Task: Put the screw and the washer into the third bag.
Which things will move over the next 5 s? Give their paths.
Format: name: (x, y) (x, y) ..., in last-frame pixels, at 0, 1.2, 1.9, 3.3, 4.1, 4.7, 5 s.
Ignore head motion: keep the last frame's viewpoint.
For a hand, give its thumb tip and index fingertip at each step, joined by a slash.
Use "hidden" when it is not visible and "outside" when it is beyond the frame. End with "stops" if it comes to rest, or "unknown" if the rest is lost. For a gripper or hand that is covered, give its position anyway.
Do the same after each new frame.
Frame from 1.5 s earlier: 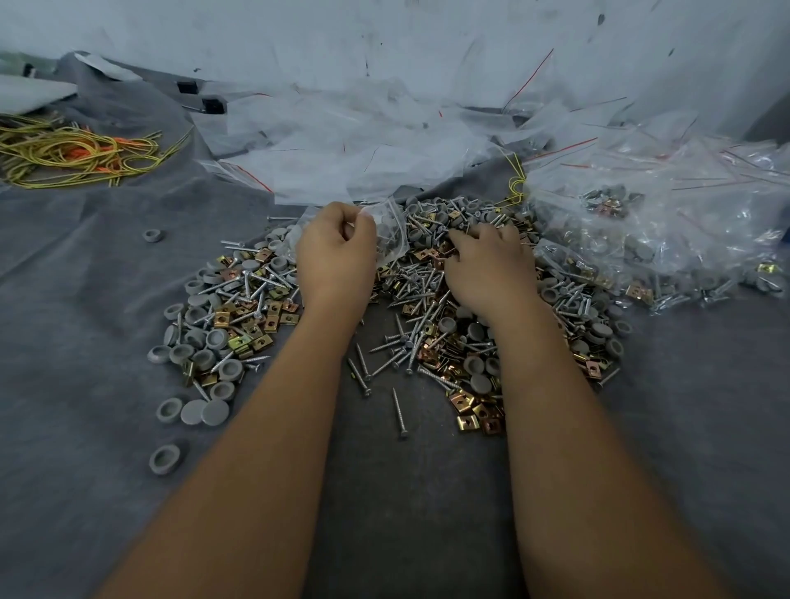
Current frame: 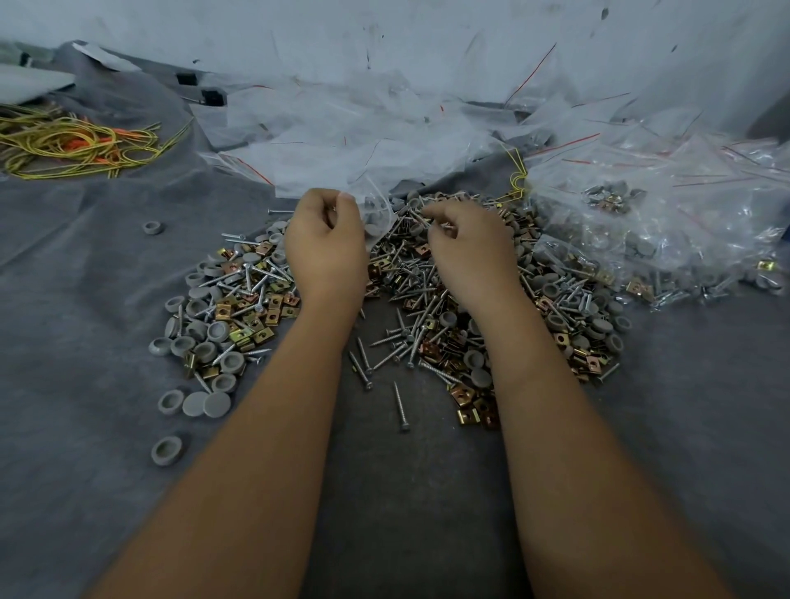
clear zip bag with hardware: (364, 216) (373, 226) (334, 199) (353, 212) (362, 230) (373, 232) (381, 231)
brass square clip washer: hidden hidden hidden (376, 288) (410, 221) stops
left hand: (343, 195)/(355, 208) (372, 207)/(383, 221) (306, 190)/(319, 198) (329, 199)/(341, 208) (375, 226)/(405, 224) (409, 224)/(411, 221) (409, 222)/(415, 224)
right hand: (437, 220)/(421, 201) (401, 220)/(404, 214) (458, 210)/(438, 201) (387, 278)/(380, 269) (415, 226)/(412, 204) (417, 227)/(408, 214) (419, 222)/(421, 199)

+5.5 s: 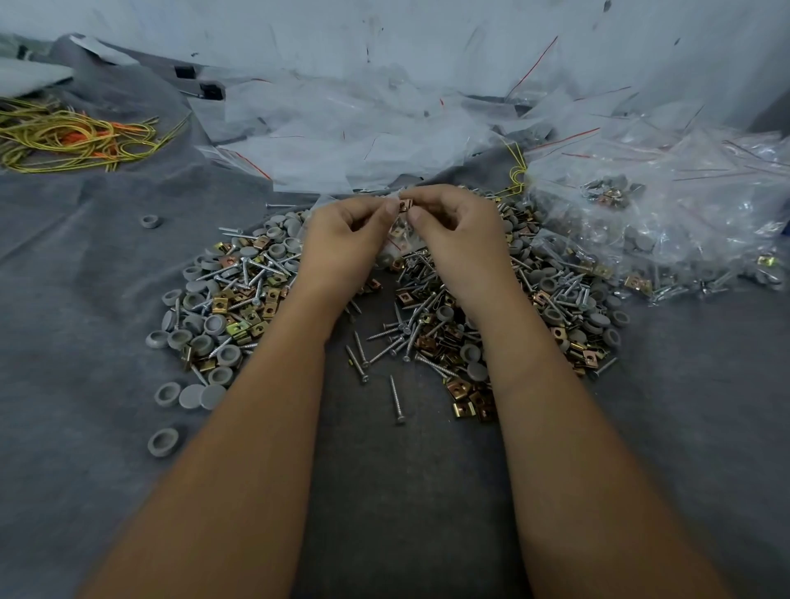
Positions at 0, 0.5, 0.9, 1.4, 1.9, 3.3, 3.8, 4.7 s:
brass square clip washer: (405, 205) (409, 209) (408, 210) (408, 213) (408, 213) (410, 202) (411, 203) (366, 190)
left hand: (394, 201)/(404, 205) (404, 216)/(409, 212) (395, 215)/(410, 213) (395, 217)/(414, 215) (396, 216)/(411, 222) (400, 204)/(417, 219) (401, 192)/(414, 217) (363, 184)/(382, 212)
right hand: (412, 209)/(399, 196) (414, 208)/(408, 208) (415, 214)/(407, 216) (416, 213)/(407, 218) (418, 208)/(410, 223) (415, 191)/(395, 215) (420, 198)/(418, 226) (469, 155)/(456, 200)

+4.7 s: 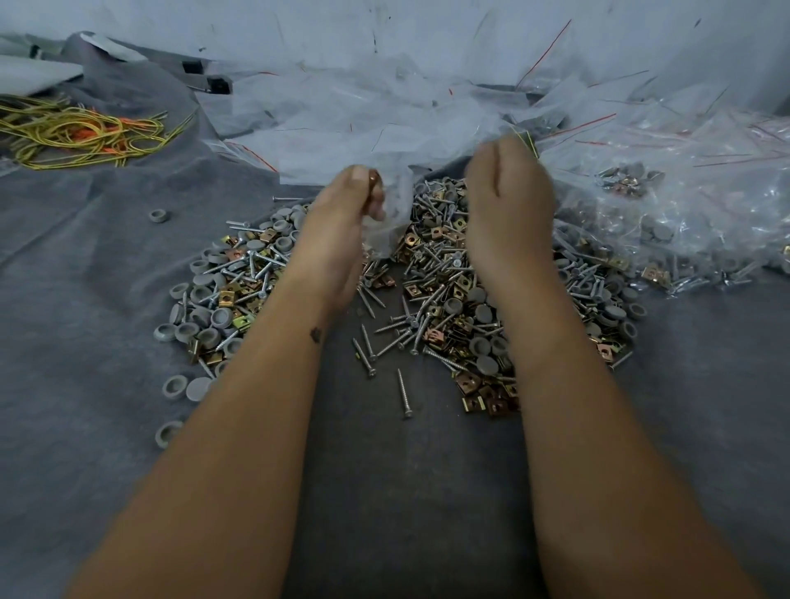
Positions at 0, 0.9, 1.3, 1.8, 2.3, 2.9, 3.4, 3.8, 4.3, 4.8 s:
clear zip bag with hardware: (386, 212) (402, 214) (403, 215) (388, 215) (301, 152) (384, 217) (375, 211) stops
brass square clip washer: (386, 282) (386, 282) (386, 282) (386, 282) (382, 281) (417, 194) hidden hidden hidden hidden
left hand: (370, 174)/(389, 202) (410, 200)/(413, 222) (381, 191)/(366, 181) (369, 197)/(386, 199) (273, 125)/(282, 107) (378, 194)/(381, 198) (358, 191)/(368, 198) (358, 191)/(365, 198) (358, 190)/(366, 200) (373, 195)/(379, 201)
right hand: (479, 142)/(465, 189) (422, 188)/(414, 207) (444, 179)/(433, 200) (417, 189)/(412, 162) (373, 279)/(381, 270) (427, 190)/(418, 191) (418, 226)/(402, 234) (364, 283)/(375, 268) (389, 233)/(385, 241) (386, 220)/(380, 236)

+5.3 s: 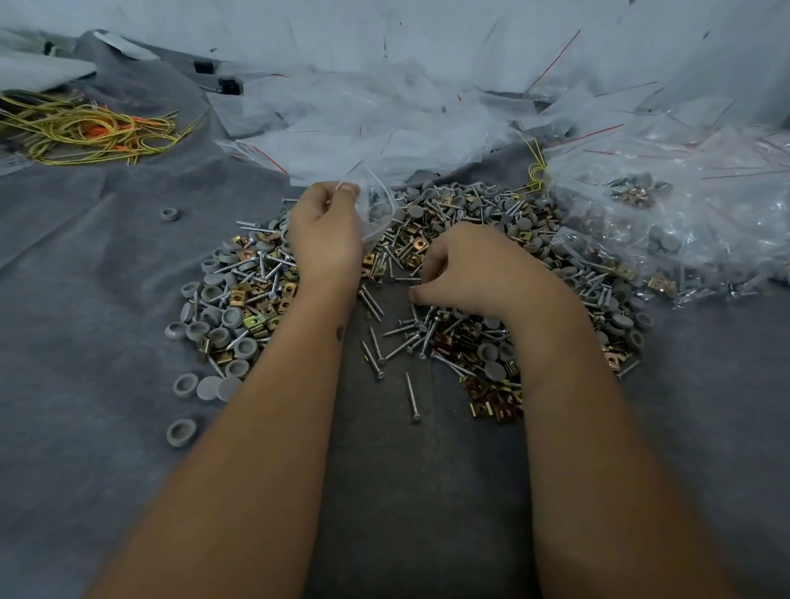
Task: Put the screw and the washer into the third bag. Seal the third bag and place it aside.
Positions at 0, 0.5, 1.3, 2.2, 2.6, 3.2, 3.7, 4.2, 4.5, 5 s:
clear zip bag with hardware: (365, 204) (354, 201) (386, 213) (352, 198) (366, 202) (380, 211) (370, 206) (380, 210) (376, 212) (422, 209)
brass square clip washer: hidden hidden hidden hidden (384, 267) (384, 267) (387, 268) (407, 188) hidden hidden
left hand: (346, 189)/(361, 194) (332, 190)/(348, 190) (373, 195)/(388, 201) (329, 181)/(341, 186) (343, 183)/(356, 191) (364, 190)/(375, 198) (351, 188)/(365, 194) (361, 189)/(372, 196) (362, 186)/(377, 189) (419, 152)/(439, 162)
right hand: (412, 289)/(420, 292) (391, 274)/(368, 257) (405, 206)/(410, 178) (388, 278)/(372, 259) (370, 265)/(369, 251) (404, 202)/(402, 179) (379, 260)/(381, 258) (416, 195)/(413, 178) (432, 237)/(388, 208) (446, 171)/(460, 162)

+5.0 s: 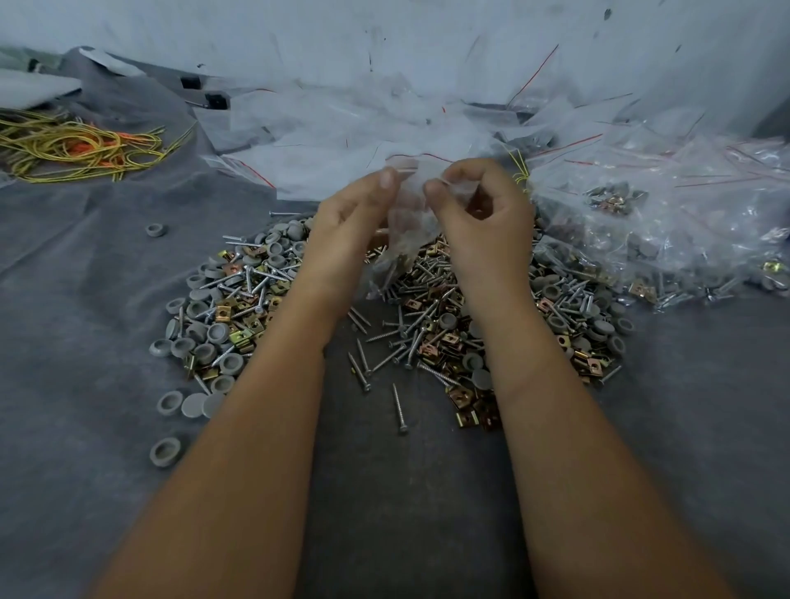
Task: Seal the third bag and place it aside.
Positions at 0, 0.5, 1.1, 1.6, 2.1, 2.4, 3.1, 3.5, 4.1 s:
clear zip bag with hardware: (405, 222) (397, 219) (412, 232) (410, 241) (406, 241) (406, 245) (396, 255) (401, 252) (386, 226)
left hand: (399, 168)/(420, 176) (349, 172)/(372, 176) (360, 185)/(370, 200) (367, 193)/(369, 204) (374, 193)/(378, 207) (397, 202)/(391, 210) (403, 223)/(402, 224) (378, 201)/(401, 217) (317, 159)/(349, 135)
right hand: (428, 185)/(441, 176) (420, 188)/(421, 193) (446, 198)/(447, 201) (450, 201)/(448, 208) (434, 200)/(433, 199) (429, 205)/(431, 204) (399, 222)/(408, 214) (409, 214)/(428, 225) (392, 234)/(393, 233)

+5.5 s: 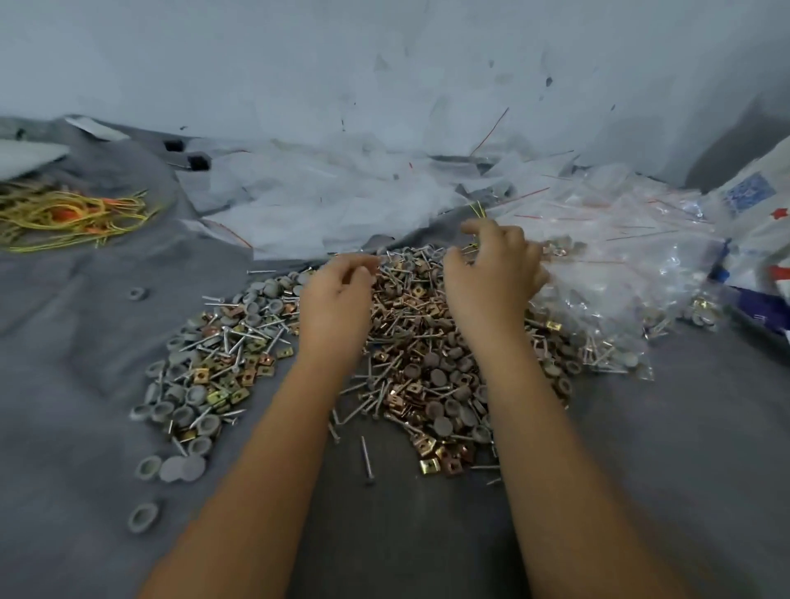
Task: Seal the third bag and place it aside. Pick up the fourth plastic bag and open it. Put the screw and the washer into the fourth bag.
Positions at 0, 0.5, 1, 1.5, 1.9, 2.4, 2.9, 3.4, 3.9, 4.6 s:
empty clear zip bag: hidden (317, 215) (300, 207) (330, 261) (316, 294) (336, 280) (330, 265) (331, 271) (244, 227) (302, 273)
left hand: (359, 268)/(382, 260) (299, 291)/(315, 264) (296, 262)/(263, 243) (300, 271)/(310, 270) (312, 291)/(323, 293) (329, 273)/(347, 279) (369, 288)/(378, 275) (355, 286)/(353, 291) (267, 252)/(269, 236) (335, 290)/(338, 292)
right hand: (455, 245)/(461, 222) (326, 250)/(315, 224) (319, 214)/(313, 234) (375, 264)/(391, 240) (296, 310)/(301, 278) (367, 292)/(348, 283) (379, 274)/(365, 275) (378, 277)/(364, 289) (370, 301)/(353, 285) (367, 288)/(363, 285)

